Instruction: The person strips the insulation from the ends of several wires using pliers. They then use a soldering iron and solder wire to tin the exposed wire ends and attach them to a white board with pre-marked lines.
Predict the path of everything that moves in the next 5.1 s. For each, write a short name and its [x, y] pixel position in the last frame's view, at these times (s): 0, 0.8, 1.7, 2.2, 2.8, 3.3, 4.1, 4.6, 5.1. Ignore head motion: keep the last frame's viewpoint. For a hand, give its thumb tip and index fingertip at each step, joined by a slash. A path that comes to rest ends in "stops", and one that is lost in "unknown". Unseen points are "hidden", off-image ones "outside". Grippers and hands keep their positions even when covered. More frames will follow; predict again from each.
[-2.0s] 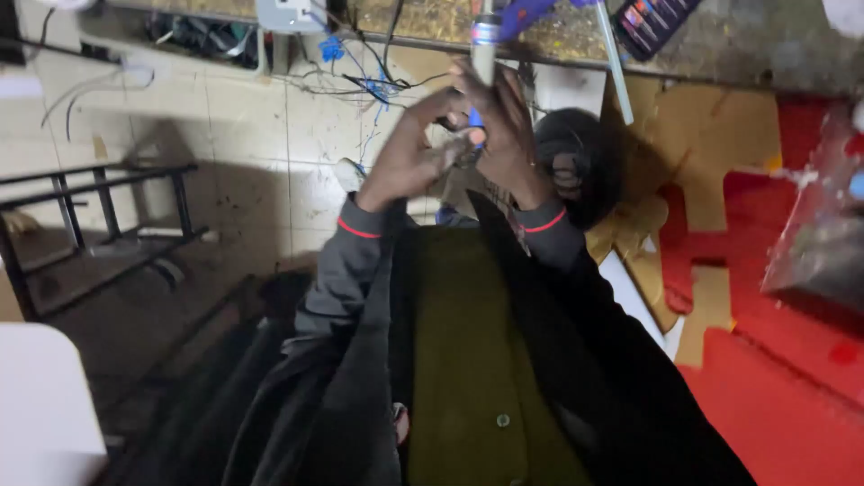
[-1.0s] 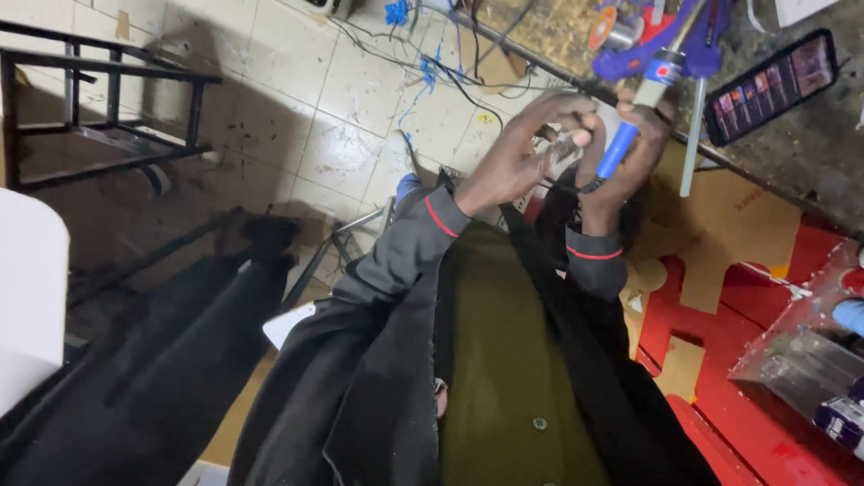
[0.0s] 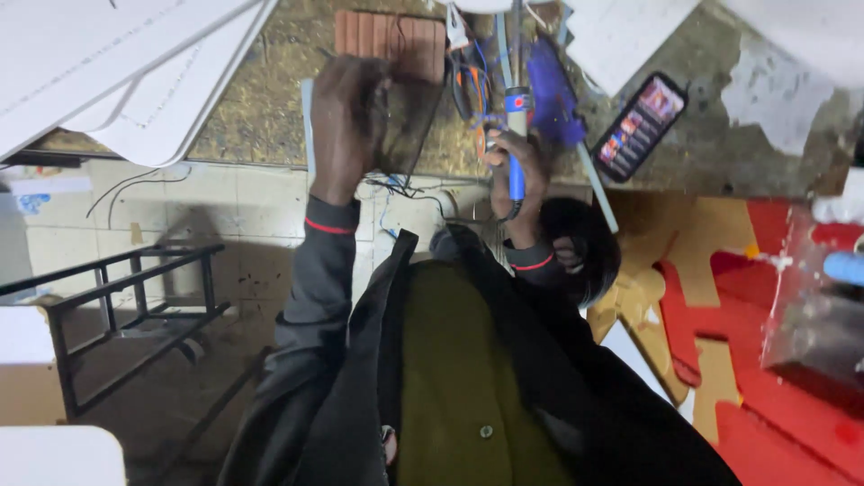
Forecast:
blue and grey soldering iron: [517, 108] [515, 56] [479, 75] [452, 107] [380, 101] [341, 39] [325, 38] [285, 34] outside
left hand: [381, 81]/[388, 77] [337, 15]/[335, 22] [362, 68]/[360, 73] [391, 63]/[389, 47] [291, 111]/[288, 117] outside [172, 24]/[183, 23] [128, 65]/[143, 64] [198, 101]/[190, 57]
right hand: [502, 149]/[494, 139] [506, 107]/[497, 92] [472, 125]/[464, 112] [444, 152]/[438, 149] [373, 148]/[369, 136] [343, 91]/[335, 78] [306, 86]/[307, 67] [265, 71]/[267, 56] [177, 12]/[187, 10]

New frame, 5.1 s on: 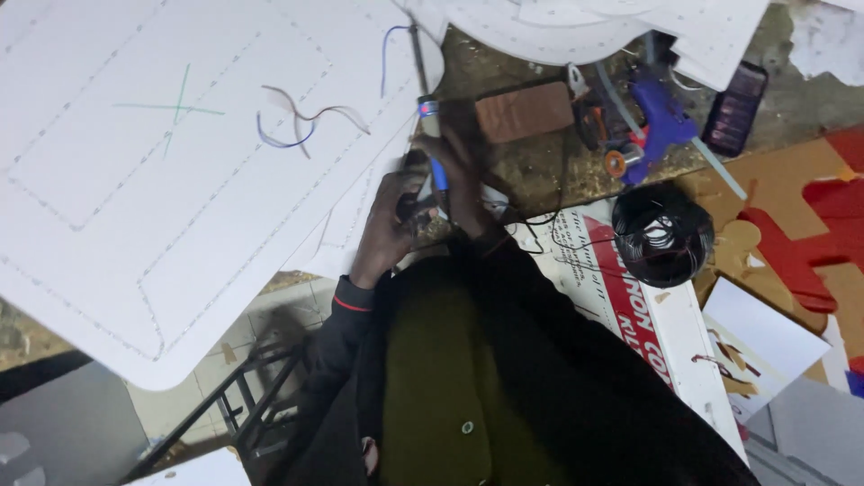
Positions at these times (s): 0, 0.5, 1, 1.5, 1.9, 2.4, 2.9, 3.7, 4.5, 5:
blue and grey soldering iron: [428, 112] [432, 89] [586, 132] [677, 142] [692, 150] [572, 122] [360, 163] [298, 173] [327, 186] [326, 167]
orange spool of solder wire: [622, 161] [622, 161] [622, 161] [621, 154] [620, 149] [514, 140] [306, 196] [151, 206] [155, 197] [152, 194]
left hand: [446, 210]/[425, 178] [424, 173]/[411, 151] [565, 174]/[571, 171] [607, 191]/[632, 166] [632, 174]/[626, 145] [523, 158]/[501, 133] [313, 219]/[287, 195] [169, 202]/[135, 206] [181, 202]/[119, 172] [309, 215]/[327, 200]
right hand: [421, 148]/[417, 143] [426, 139]/[412, 124] [565, 147]/[572, 147] [640, 170]/[643, 155] [652, 181]/[657, 163] [532, 169]/[545, 154] [366, 204]/[356, 199] [314, 203]/[298, 210] [332, 219]/[327, 222] [332, 202]/[333, 203]

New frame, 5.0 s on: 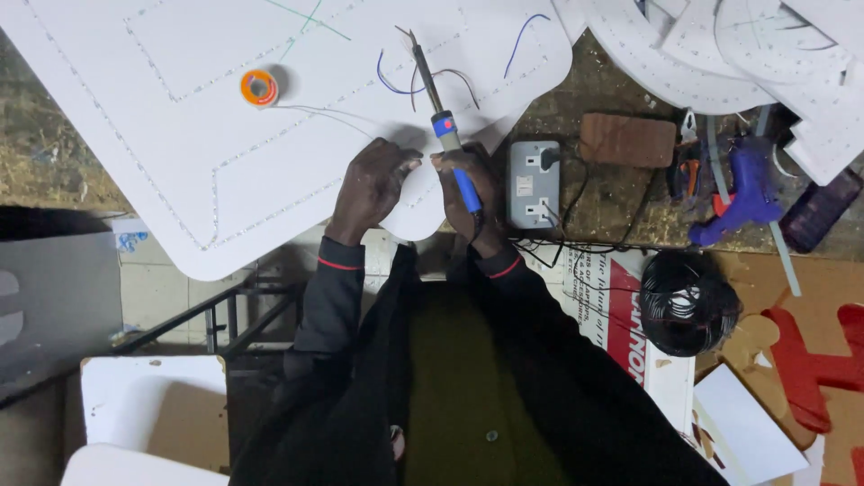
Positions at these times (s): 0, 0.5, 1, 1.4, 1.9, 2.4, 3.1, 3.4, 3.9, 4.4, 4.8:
blue and grey soldering iron: [444, 127] [546, 88] [581, 157] [640, 186] [690, 211] [631, 187] [610, 173] [614, 178] [610, 183] stops
left hand: [404, 168]/[423, 160] [382, 141]/[388, 129] [405, 120]/[407, 116] [450, 132]/[432, 107] [620, 125]/[615, 107] [599, 96]/[600, 83] [626, 186]/[625, 176] [631, 192]/[630, 185] [623, 203]/[620, 196] [630, 214]/[631, 208] [646, 236]/[640, 224]
right hand: [435, 163]/[437, 164] [528, 130]/[529, 131] [555, 196]/[556, 184] [606, 214]/[606, 200] [673, 249]/[670, 233] [627, 230]/[622, 211] [613, 216]/[609, 194] [623, 210]/[613, 189] [620, 213]/[606, 194] [658, 218]/[662, 196] [686, 176]/[717, 152]

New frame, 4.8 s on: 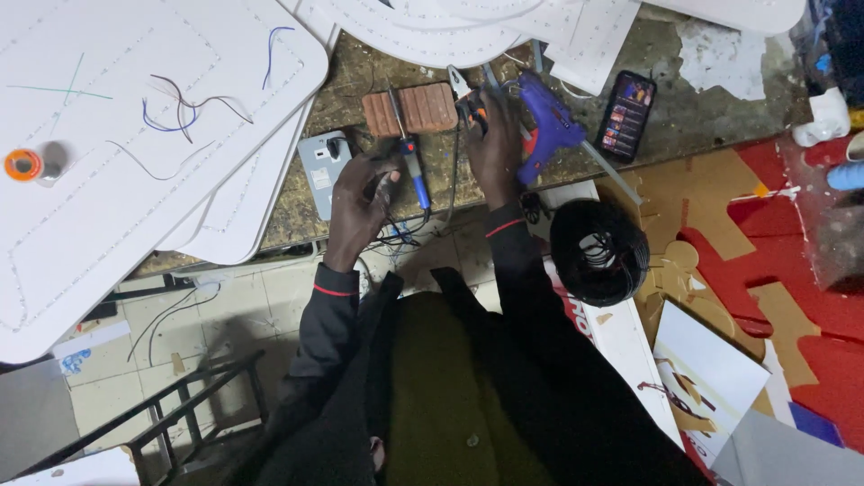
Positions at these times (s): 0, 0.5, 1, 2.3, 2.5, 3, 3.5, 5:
orange and black pliers: [470, 104] [472, 96] [477, 123] [285, 145] [254, 130] [266, 144] [244, 161] [180, 118]
short dark wire: [221, 99] [221, 99] [221, 99] [155, 74] [94, 58] [92, 103] outside [90, 175]
short brown wire: [180, 103] [180, 103] [180, 103] [180, 103] [180, 103] [180, 103] [180, 103] [10, 88]
left hand: [395, 176]/[398, 169] [400, 175]/[403, 170] [361, 185]/[360, 177] [129, 53]/[125, 48] [62, 44]/[65, 45] [87, 108]/[99, 108] outside [58, 114]/[63, 99]
right hand: [476, 120]/[484, 90] [468, 119]/[483, 77] [494, 82]/[484, 85] [255, 137]/[270, 123] [223, 127]/[225, 126] [233, 149]/[239, 133] [209, 164]/[214, 146] [133, 138]/[134, 117]

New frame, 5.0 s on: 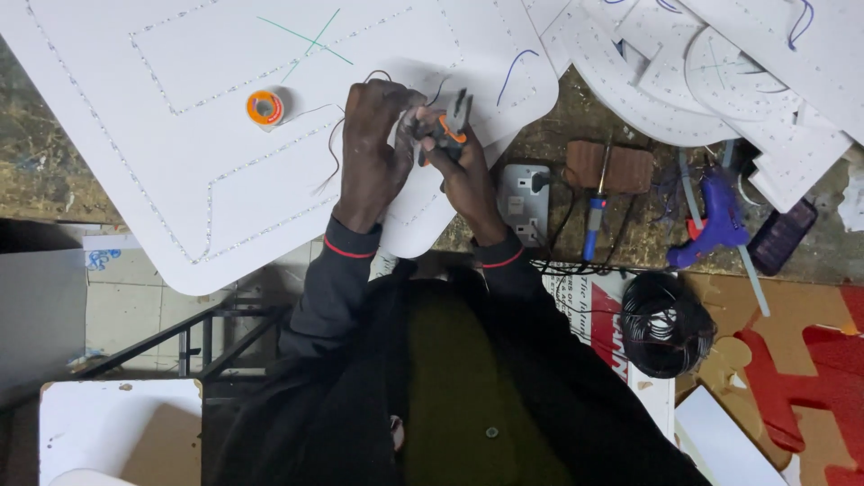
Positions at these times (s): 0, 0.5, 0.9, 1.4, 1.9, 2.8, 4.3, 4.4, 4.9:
orange and black pliers: [452, 126] [436, 143] [431, 157] [432, 153] [432, 149] [488, 174] [620, 175] [625, 170] [589, 164]
short brown wire: [385, 77] [389, 100] [386, 104] [401, 96] [396, 95] [434, 130] hidden hidden [617, 149]
left hand: [407, 112]/[424, 102] [415, 145]/[426, 137] [409, 170]/[416, 158] [404, 160]/[417, 158] [404, 148]/[416, 144] [471, 146]/[484, 157] [653, 172]/[637, 197] [637, 160]/[621, 184] [625, 165]/[600, 180]
right hand: [423, 139]/[421, 115] [413, 141]/[413, 119] [415, 139]/[429, 125] [436, 132]/[437, 118] [425, 134]/[433, 127] [459, 188]/[483, 177] [589, 181]/[603, 156] [594, 179]/[612, 154] [564, 178]/[575, 152]

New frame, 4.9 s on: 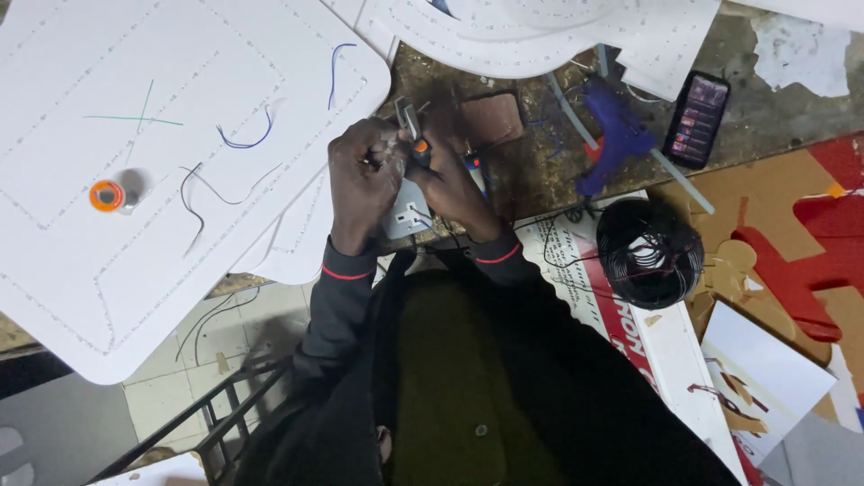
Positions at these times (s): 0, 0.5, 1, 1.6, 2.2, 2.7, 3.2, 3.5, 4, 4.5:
orange and black pliers: [414, 135] [406, 149] [355, 163] [243, 194] [281, 172] [295, 193] [323, 215] [324, 199] [284, 218] [314, 195]
short brown wire: [416, 113] [408, 129] [328, 137] [206, 161] [91, 184] [135, 182] [164, 201] [128, 231] [110, 196] [109, 208]
left hand: [401, 131]/[398, 151] [385, 162]/[375, 173] [303, 187]/[308, 163] [140, 199]/[180, 206] [111, 175]/[147, 180] [149, 181]/[164, 181] [173, 206]/[190, 207] [140, 228]/[162, 234] [136, 208]/[144, 206] [204, 182]/[190, 163]
right hand: [399, 157]/[393, 130] [392, 165]/[386, 138] [337, 182]/[328, 162] [235, 241]/[211, 179] [257, 180]/[266, 162] [275, 210]/[268, 181] [319, 242]/[298, 197] [310, 228]/[301, 189] [267, 236]/[266, 208] [293, 211]/[300, 177]

